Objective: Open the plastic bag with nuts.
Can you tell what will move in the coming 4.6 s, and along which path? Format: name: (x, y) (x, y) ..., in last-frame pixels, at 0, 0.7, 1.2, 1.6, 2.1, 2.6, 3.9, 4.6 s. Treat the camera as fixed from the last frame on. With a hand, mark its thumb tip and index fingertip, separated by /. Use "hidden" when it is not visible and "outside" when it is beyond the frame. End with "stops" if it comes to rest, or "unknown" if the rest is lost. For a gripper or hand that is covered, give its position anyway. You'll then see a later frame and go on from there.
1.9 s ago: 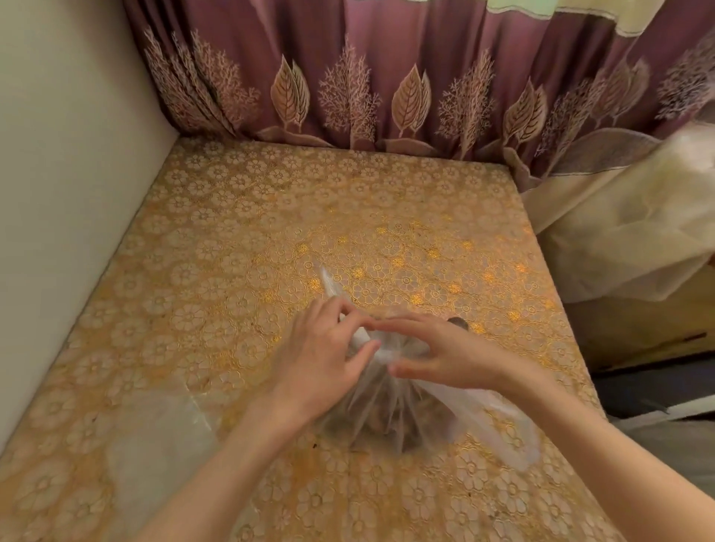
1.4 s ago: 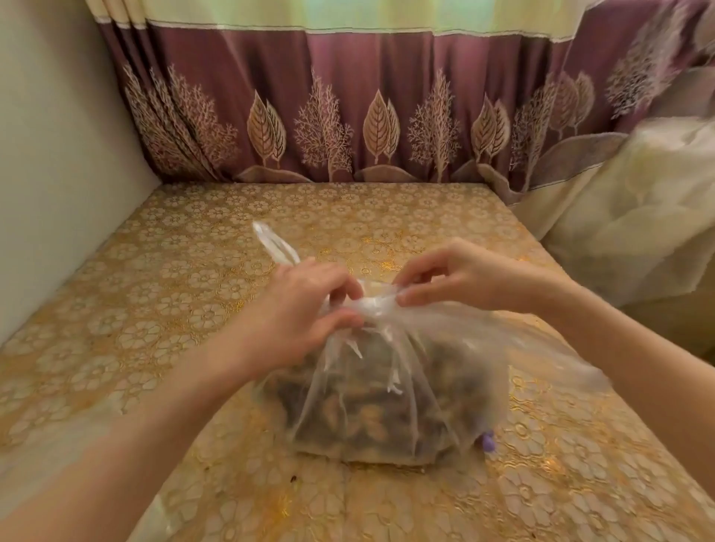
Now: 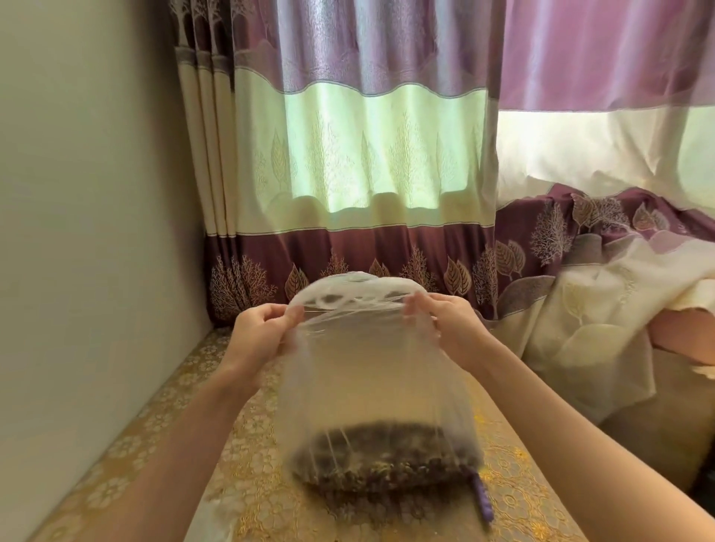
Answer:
large plastic bag of nuts: (378, 408) (329, 421) (337, 443) (334, 467) (332, 464) (355, 452) (350, 447) (350, 465)
left hand: (304, 306)/(304, 314) (276, 331)/(274, 345) (227, 379)/(221, 384) (231, 428)/(248, 411) (275, 404)/(245, 383) (322, 439)/(280, 405) (283, 391)/(295, 376) (281, 486)/(285, 498)
right hand: (414, 292)/(400, 303) (349, 315)/(346, 322) (411, 350)/(409, 338) (406, 413)/(419, 385) (388, 446)/(402, 404) (415, 396)/(400, 396) (427, 348)/(422, 347) (422, 460)/(428, 473)

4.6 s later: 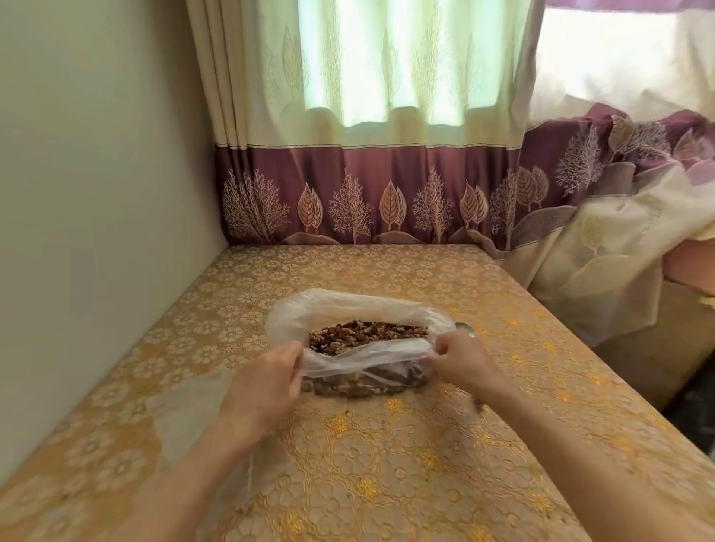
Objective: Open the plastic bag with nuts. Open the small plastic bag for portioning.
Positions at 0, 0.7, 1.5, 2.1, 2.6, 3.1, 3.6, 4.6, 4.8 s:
large plastic bag of nuts: (363, 343) (360, 337) (361, 344) (363, 358) (366, 364) (368, 366) (364, 348) (369, 343) (369, 343)
small clear zip bag: (201, 419) (201, 419) (201, 419) (201, 419) (201, 419) (201, 419) (201, 419) (188, 417) (173, 410)
left hand: (299, 367)/(303, 375) (281, 336)/(284, 330) (260, 325)/(262, 323) (301, 305)/(308, 315) (290, 301)/(294, 307) (316, 303)/(321, 315) (314, 294)/(313, 295) (160, 384)/(154, 365) (147, 372)/(138, 351)
right hand: (426, 355)/(431, 365) (456, 331)/(452, 330) (463, 316)/(471, 304) (427, 307)/(423, 313) (427, 303)/(431, 305) (424, 305)/(424, 324) (417, 297)/(420, 295) (237, 459)/(232, 416) (234, 437)/(220, 401)

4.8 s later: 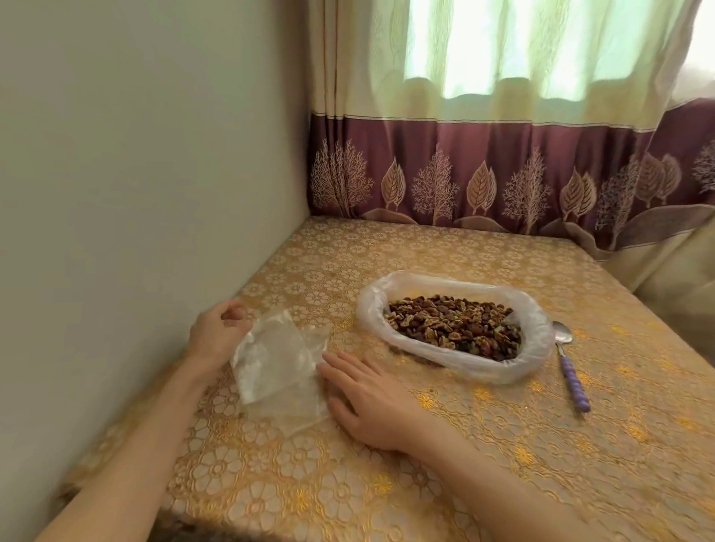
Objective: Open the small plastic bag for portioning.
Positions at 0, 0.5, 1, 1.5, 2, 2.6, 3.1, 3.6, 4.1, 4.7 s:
small clear zip bag: (274, 358) (284, 301) (375, 312) (404, 315) (435, 251) (470, 290) (464, 299) (474, 269) (460, 297) (447, 292)
left hand: (250, 320)/(242, 301) (250, 279)/(246, 265) (368, 268)/(377, 248) (390, 277)/(397, 281) (426, 238)/(427, 235) (471, 310)/(473, 299) (465, 300)/(470, 305) (476, 294)/(475, 287) (441, 270)/(421, 268) (427, 270)/(425, 277)
right hand: (326, 392)/(313, 357) (334, 337)/(326, 332) (403, 310)/(396, 305) (444, 304)/(432, 302) (467, 289)/(460, 298) (469, 300)/(467, 304) (464, 304)/(459, 309) (497, 300)/(493, 300) (497, 292)/(493, 292) (494, 299)/(496, 298)

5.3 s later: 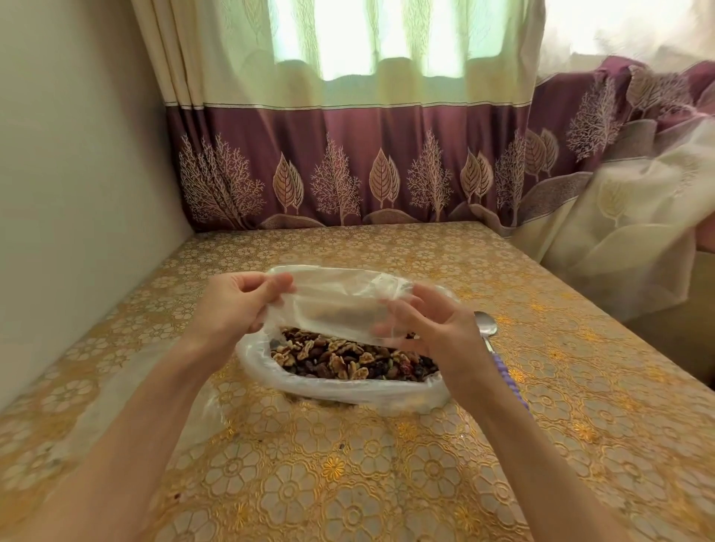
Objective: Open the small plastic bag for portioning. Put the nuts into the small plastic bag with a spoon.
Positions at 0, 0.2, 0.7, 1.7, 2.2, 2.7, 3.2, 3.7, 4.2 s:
small clear zip bag: (341, 304) (335, 308) (349, 315) (355, 317) (345, 309) (290, 339) (274, 341) (252, 326) (270, 341)
spoon with purple handle: (499, 363) (499, 363) (499, 363) (499, 363) (499, 363) (502, 366) (491, 291) (430, 309) (427, 310)
left hand: (289, 274)/(298, 288) (283, 274)/(290, 289) (373, 377)/(375, 262) (383, 336)/(371, 293) (371, 335)/(352, 271) (330, 350)/(293, 288) (303, 340)/(273, 289) (284, 325)/(247, 277) (301, 347)/(276, 299)
right hand: (388, 303)/(383, 300) (380, 308)/(380, 310) (357, 326)/(367, 279) (377, 314)/(373, 317) (423, 294)/(412, 307) (496, 367)/(515, 382) (492, 295)/(505, 297) (441, 302)/(440, 301) (431, 303)/(424, 309)

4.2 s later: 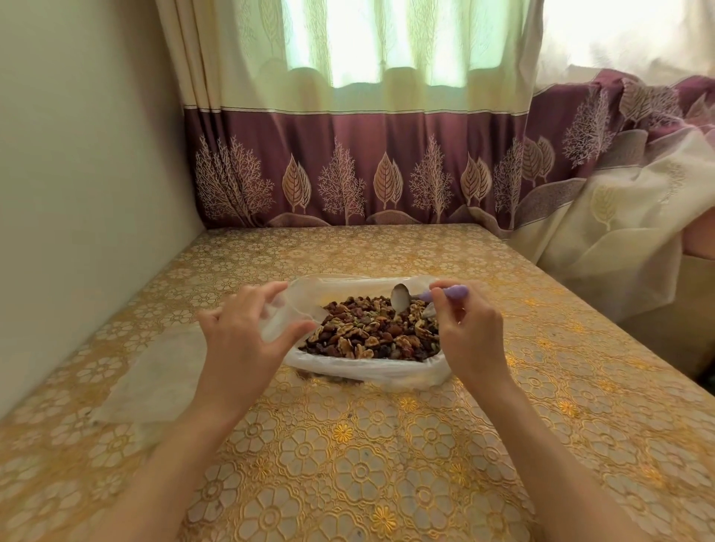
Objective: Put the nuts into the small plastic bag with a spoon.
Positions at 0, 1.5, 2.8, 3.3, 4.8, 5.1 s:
small clear zip bag: (288, 318) (288, 338) (283, 338) (284, 339) (294, 346) (295, 346)
spoon with purple handle: (428, 295) (377, 285) (418, 300) (419, 304) (364, 290) (411, 279)
left hand: (317, 323)/(293, 283) (316, 318)/(289, 298) (302, 308)/(289, 305) (304, 308)/(290, 308) (317, 311)/(301, 299) (320, 314)/(299, 291)
right hand: (432, 290)/(425, 295) (410, 270)/(395, 277) (428, 289)/(416, 301) (428, 287)/(415, 303) (400, 284)/(382, 282) (450, 263)/(424, 275)

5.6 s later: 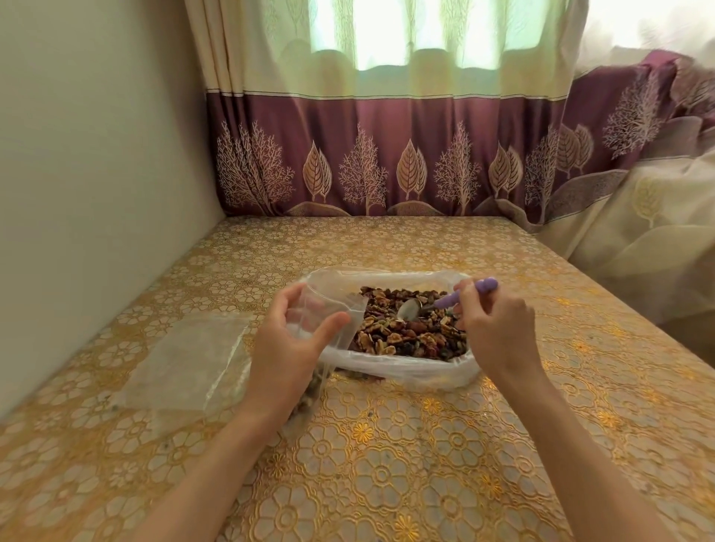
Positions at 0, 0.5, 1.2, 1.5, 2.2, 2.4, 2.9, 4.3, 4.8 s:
small clear zip bag: (318, 344) (319, 342) (323, 346) (322, 346) (315, 347) (313, 344) (316, 342) (315, 341) (305, 335)
spoon with purple handle: (447, 300) (453, 307) (416, 283) (390, 295) (460, 293) (463, 300) (436, 313) (414, 279) (448, 302)
left hand: (351, 320)/(316, 279) (350, 316)/(317, 282) (350, 320)/(330, 300) (348, 317)/(324, 292) (338, 307)/(311, 285) (329, 302)/(295, 280) (334, 299)/(303, 283) (327, 304)/(318, 294) (315, 289)/(296, 274)
right hand: (462, 279)/(441, 299) (478, 287)/(445, 308) (466, 259)/(436, 282) (431, 276)/(404, 288) (487, 276)/(467, 289) (480, 284)/(461, 296) (456, 296)/(428, 314) (459, 273)/(439, 269) (457, 275)/(451, 296)

